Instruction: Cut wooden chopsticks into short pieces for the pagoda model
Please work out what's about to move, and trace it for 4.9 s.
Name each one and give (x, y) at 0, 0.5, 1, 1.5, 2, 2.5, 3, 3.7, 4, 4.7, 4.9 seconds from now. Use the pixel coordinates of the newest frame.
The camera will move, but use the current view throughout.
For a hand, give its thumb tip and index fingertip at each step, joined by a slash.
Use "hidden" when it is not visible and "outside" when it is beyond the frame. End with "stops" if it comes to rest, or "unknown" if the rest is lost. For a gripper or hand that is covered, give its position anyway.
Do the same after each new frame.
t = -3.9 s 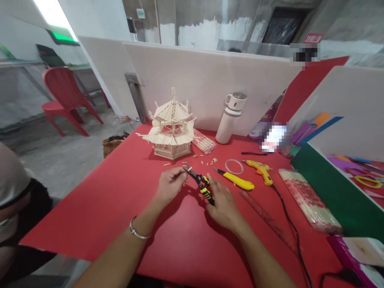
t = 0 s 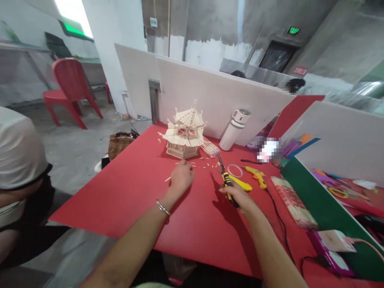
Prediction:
black and yellow cutting pliers: (226, 180) (230, 172) (216, 180) (210, 182) stops
wooden chopstick: (170, 178) (183, 165) (184, 164) (184, 175) (183, 174) (183, 174) (184, 174) (187, 178) (186, 173) stops
clear plastic ruler: (261, 214) (261, 214) (261, 214) (261, 214) (261, 214) (261, 214) (259, 209) (216, 194) (192, 189) stops
short cut chopstick piece: hidden hidden hidden hidden (207, 162) (208, 164) (215, 171) (228, 184) (235, 192) stops
left hand: (192, 172)/(192, 172) (181, 165)/(180, 166) (186, 163)/(188, 165) (190, 164)/(188, 165) (190, 163)/(187, 165) (191, 163)/(187, 167) (191, 164)/(188, 165) (195, 165)/(192, 167) stops
right hand: (220, 189)/(224, 186) (216, 185)/(214, 180) (211, 201)/(215, 182) (213, 170)/(210, 169) (208, 165)/(207, 163) (211, 164)/(211, 161) (248, 194)/(249, 194) (215, 173)/(216, 177) (194, 172)/(194, 178) stops

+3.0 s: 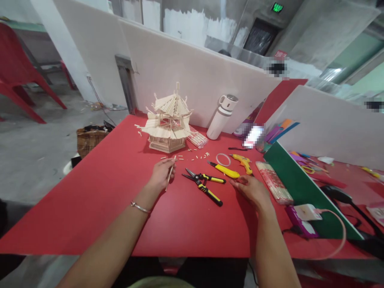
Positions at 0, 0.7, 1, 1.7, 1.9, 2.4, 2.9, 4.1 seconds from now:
clear plastic ruler: (246, 194) (205, 189) (180, 186) stops
short cut chopstick piece: (204, 164) (217, 177) (224, 184) stops
right hand: (236, 183)/(237, 182) (204, 168)/(205, 172) (181, 168)/(182, 174) (182, 171)/(181, 176) stops

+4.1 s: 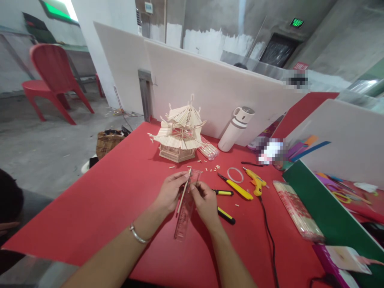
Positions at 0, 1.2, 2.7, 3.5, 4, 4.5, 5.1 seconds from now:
black and yellow cutting pliers: (222, 205) (222, 205) (210, 201) (227, 197) (205, 194) (206, 195) (209, 195)
wooden chopstick: (184, 192) (184, 192) (182, 188) (183, 180) (179, 177) (183, 179) (184, 179)
clear plastic ruler: (186, 205) (186, 205) (243, 205) stops
right hand: (192, 186)/(190, 191) (192, 186)/(190, 191) (209, 210)/(220, 193) (241, 194)/(209, 196) (207, 215)/(198, 186) (209, 219)/(204, 184) (209, 221)/(205, 184)

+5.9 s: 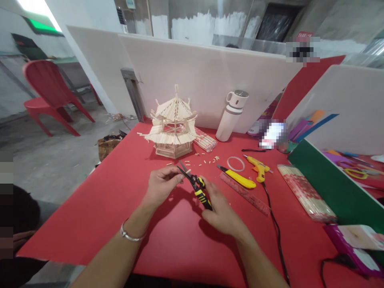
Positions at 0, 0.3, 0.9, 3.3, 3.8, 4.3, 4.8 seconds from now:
black and yellow cutting pliers: (199, 187) (197, 188) (210, 180) (213, 179) (207, 178) (202, 179) (200, 180)
wooden chopstick: (178, 175) (179, 175) (189, 163) (196, 155) (195, 159) (192, 165) (189, 168)
left hand: (185, 177)/(184, 176) (185, 177)/(184, 177) (211, 199)/(202, 180) (223, 200)/(208, 173) (201, 165)/(203, 162) (196, 165)/(198, 171) (194, 166)/(194, 175)
right hand: (207, 212)/(199, 179) (200, 204)/(197, 180) (206, 197)/(206, 182) (203, 195)/(203, 184) (206, 198)/(208, 173) (203, 199)/(206, 172) (202, 200)/(205, 171)

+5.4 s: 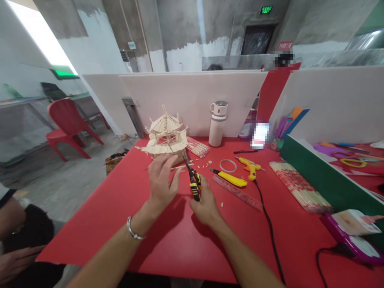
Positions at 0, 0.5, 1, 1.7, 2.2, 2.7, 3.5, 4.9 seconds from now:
black and yellow cutting pliers: (194, 181) (195, 183) (196, 184) (197, 181) (192, 182) (191, 184) (197, 180) (204, 180)
wooden chopstick: (178, 168) (176, 169) (176, 170) (180, 166) (179, 168) (178, 171) (182, 165) (189, 161)
left hand: (178, 172)/(177, 169) (206, 207)/(199, 175) (209, 205)/(199, 177) (183, 173)/(184, 168) (183, 167)/(187, 171) (179, 169)/(177, 179) (182, 175)/(181, 169) (213, 203)/(210, 185)

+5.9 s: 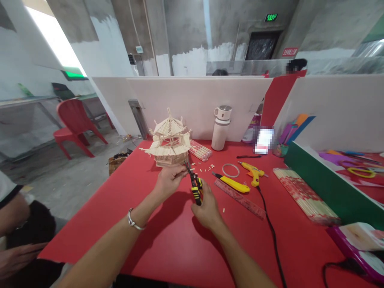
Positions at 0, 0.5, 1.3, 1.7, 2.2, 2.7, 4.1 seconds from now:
black and yellow cutting pliers: (196, 186) (195, 187) (201, 185) (201, 187) (203, 184) (196, 187) (194, 189)
left hand: (187, 172)/(187, 177) (185, 174)/(181, 182) (209, 204)/(205, 182) (212, 213)/(207, 185) (213, 211)/(206, 190) (186, 172)/(189, 174) (188, 173)/(183, 182)

